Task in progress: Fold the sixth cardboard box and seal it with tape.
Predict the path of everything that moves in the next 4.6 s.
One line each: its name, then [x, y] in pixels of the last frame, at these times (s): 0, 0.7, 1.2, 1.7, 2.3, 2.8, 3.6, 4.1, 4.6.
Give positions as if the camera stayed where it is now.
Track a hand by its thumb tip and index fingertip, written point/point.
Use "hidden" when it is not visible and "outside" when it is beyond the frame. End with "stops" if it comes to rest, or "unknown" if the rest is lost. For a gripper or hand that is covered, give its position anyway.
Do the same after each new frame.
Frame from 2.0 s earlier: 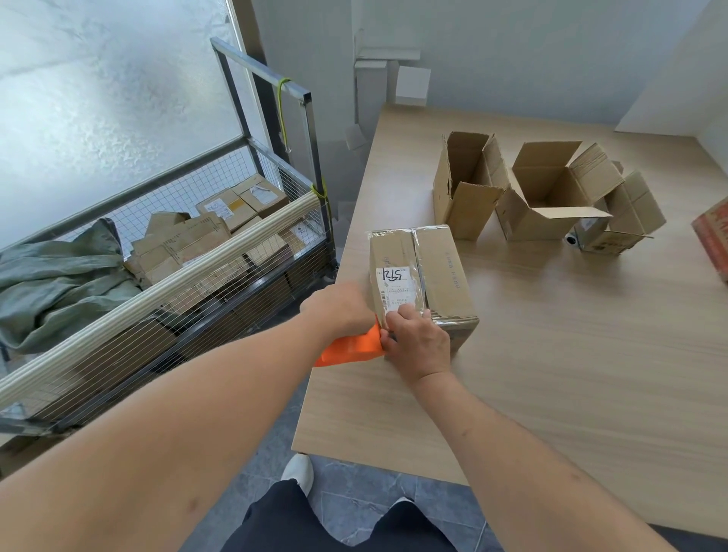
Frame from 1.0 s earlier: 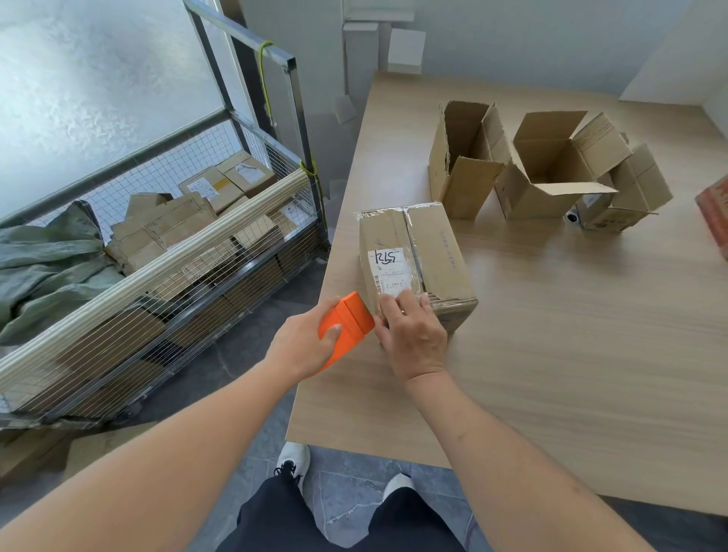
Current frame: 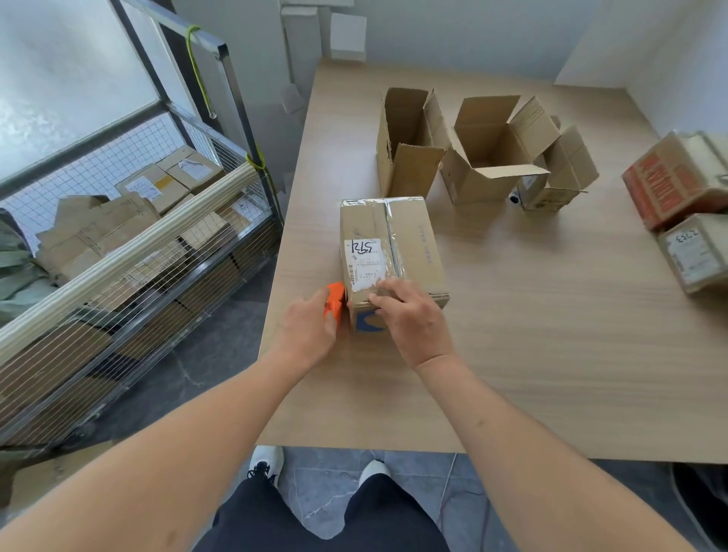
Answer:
cardboard box with handwritten white label: [391, 259] [398, 257] [402, 254] [410, 252] [445, 257] [448, 271] [441, 271] [454, 265] [453, 265]
left hand: [330, 308]/[329, 288] [360, 311]/[380, 286] [353, 305]/[383, 283] [362, 302]/[389, 280] [391, 284]/[429, 271] [428, 294]/[431, 266] [437, 333]/[422, 295] [465, 323]/[456, 290] [419, 322]/[430, 294]
right hand: [384, 317]/[378, 301] [446, 307]/[442, 291] [453, 304]/[451, 288] [471, 306]/[457, 293] [422, 310]/[478, 267] [504, 304]/[487, 252] [458, 316]/[447, 276] [501, 322]/[505, 319] [507, 313]/[501, 305]

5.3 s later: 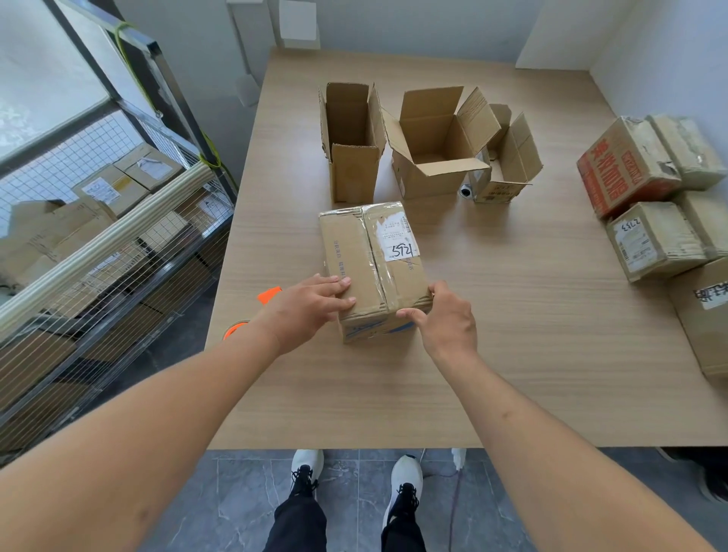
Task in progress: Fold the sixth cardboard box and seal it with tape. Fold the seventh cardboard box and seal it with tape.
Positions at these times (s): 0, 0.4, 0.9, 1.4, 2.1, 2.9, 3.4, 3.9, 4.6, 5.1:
cardboard box with handwritten white label: [373, 269] [374, 269] [376, 265] [390, 282] [524, 321] [652, 347] [642, 320] [625, 314] [634, 319] [634, 319]
left hand: [330, 319]/[348, 301] [331, 326]/[349, 305] [303, 292]/[312, 254] [307, 276]/[310, 241] [484, 302]/[492, 265] [673, 340]/[668, 302] [682, 312]/[674, 282] [689, 310]/[675, 285] [667, 282]/[644, 249] [467, 240]/[453, 207]
right hand: [398, 310]/[429, 301] [388, 310]/[428, 296] [321, 287]/[397, 244] [328, 304]/[393, 262] [498, 353]/[588, 317] [703, 379]/outside [704, 341]/outside [720, 336]/outside [719, 283]/[691, 258] [504, 230]/[501, 222]

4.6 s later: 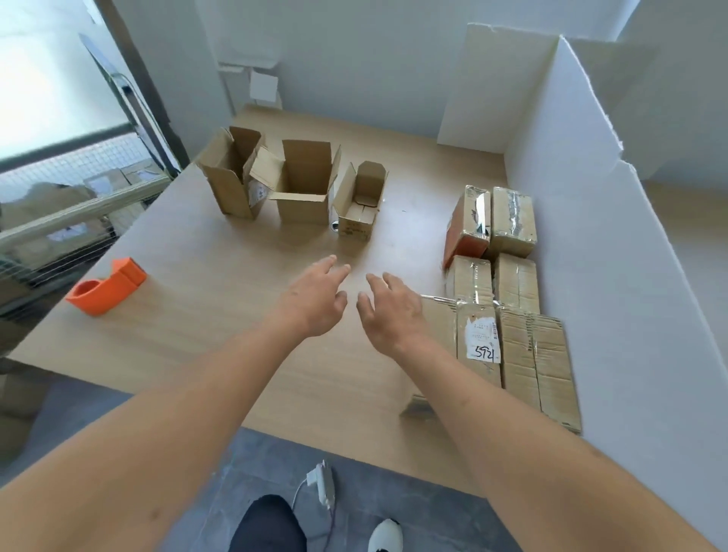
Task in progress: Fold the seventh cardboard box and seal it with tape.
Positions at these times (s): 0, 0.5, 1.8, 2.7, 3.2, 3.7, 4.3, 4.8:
narrow plain cardboard box: [233, 173] [233, 173] [220, 162] [176, 206] [176, 200] [168, 211] [156, 220] [148, 226]
left hand: [342, 290]/[344, 265] [195, 227]/[204, 205] [180, 170]/[192, 156] [124, 202]/[150, 183] [143, 194]/[156, 184] [141, 208]/[132, 159] [126, 215]/[136, 193] [98, 238]/[95, 199]
right hand: [364, 292]/[372, 277] [208, 221]/[236, 222] [203, 182]/[208, 178] [180, 209]/[185, 203] [159, 187]/[187, 179] [182, 208]/[187, 205] [155, 219]/[170, 209] [147, 224]/[161, 214]

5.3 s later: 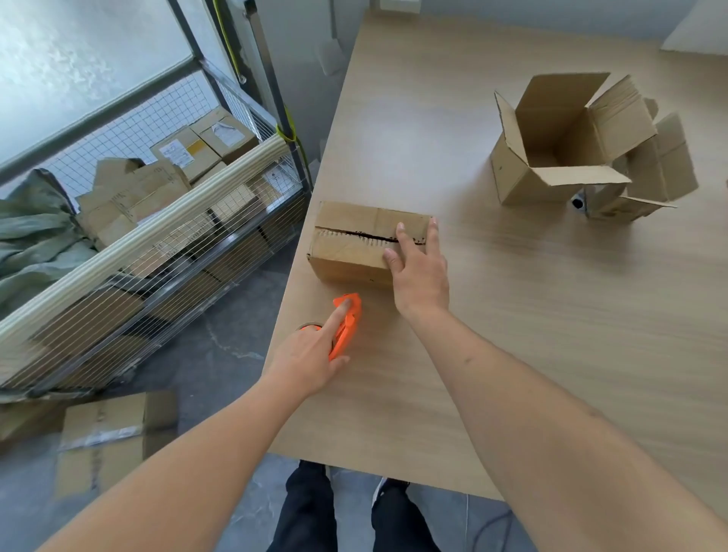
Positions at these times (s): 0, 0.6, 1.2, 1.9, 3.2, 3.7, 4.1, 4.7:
orange tape dispenser: [338, 329] [336, 311] [350, 268] [346, 262] [338, 255] [341, 251] [342, 251] [331, 236]
narrow plain cardboard box: [370, 242] [363, 256] [371, 268] [370, 267] [368, 272] stops
left hand: [349, 353]/[344, 294] [310, 341]/[349, 293] [318, 288]/[362, 240] [311, 273]/[351, 253] [301, 265]/[345, 247] [326, 263]/[350, 227] [329, 262]/[358, 226] [321, 225]/[345, 191]
right hand: [391, 248]/[401, 225] [387, 261]/[394, 231] [402, 284]/[395, 245] [402, 257]/[397, 246] [374, 212]/[367, 215] [392, 233]/[400, 231] [397, 242]/[407, 246] [438, 242]/[445, 246]

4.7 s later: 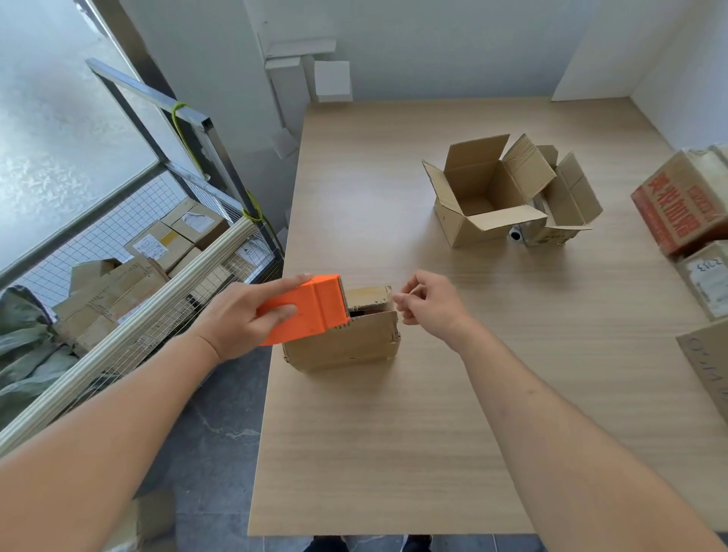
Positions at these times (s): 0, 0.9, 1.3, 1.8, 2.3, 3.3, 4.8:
orange tape dispenser: [303, 310] [292, 297] [309, 313] [316, 312] [323, 312] [311, 317] [234, 344]
left hand: [291, 305]/[308, 272] [285, 284]/[295, 261] [308, 295]/[318, 278] [316, 297]/[328, 277] [319, 297]/[330, 278] [319, 301]/[335, 284] [240, 329]/[256, 312]
right hand: [397, 297]/[404, 300] [379, 293]/[384, 296] [384, 300]/[386, 303] [402, 311]/[409, 312] [388, 313]/[394, 320] [381, 325]/[372, 305] [343, 319]/[365, 295]

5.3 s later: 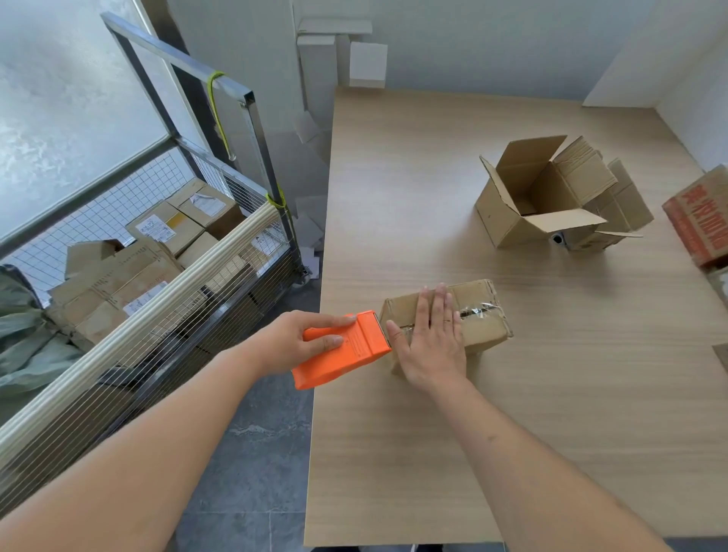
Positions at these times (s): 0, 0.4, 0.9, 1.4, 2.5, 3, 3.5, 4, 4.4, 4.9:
orange tape dispenser: [340, 349] [321, 354] [353, 355] [355, 351] [364, 346] [357, 353] [356, 352] [337, 354] [346, 331] [386, 335]
narrow plain cardboard box: [446, 323] [449, 321] [450, 323] [453, 320] [453, 319] [453, 323] [452, 323] [451, 320] [459, 324] [472, 352]
left hand: [343, 338]/[354, 316] [325, 340]/[337, 320] [371, 323]/[376, 318] [369, 315]/[374, 317] [386, 314]/[383, 316] [377, 318]/[378, 316] [377, 321]/[378, 318] [349, 327]/[354, 323] [347, 315]/[342, 283] [369, 345]/[383, 312]
right hand: [394, 319]/[432, 288] [393, 322]/[430, 286] [389, 322]/[429, 286] [391, 324]/[427, 287] [392, 326]/[425, 288] [393, 325]/[424, 288] [392, 327]/[424, 289] [392, 327]/[424, 287] [410, 365]/[424, 302] [459, 359]/[438, 334]

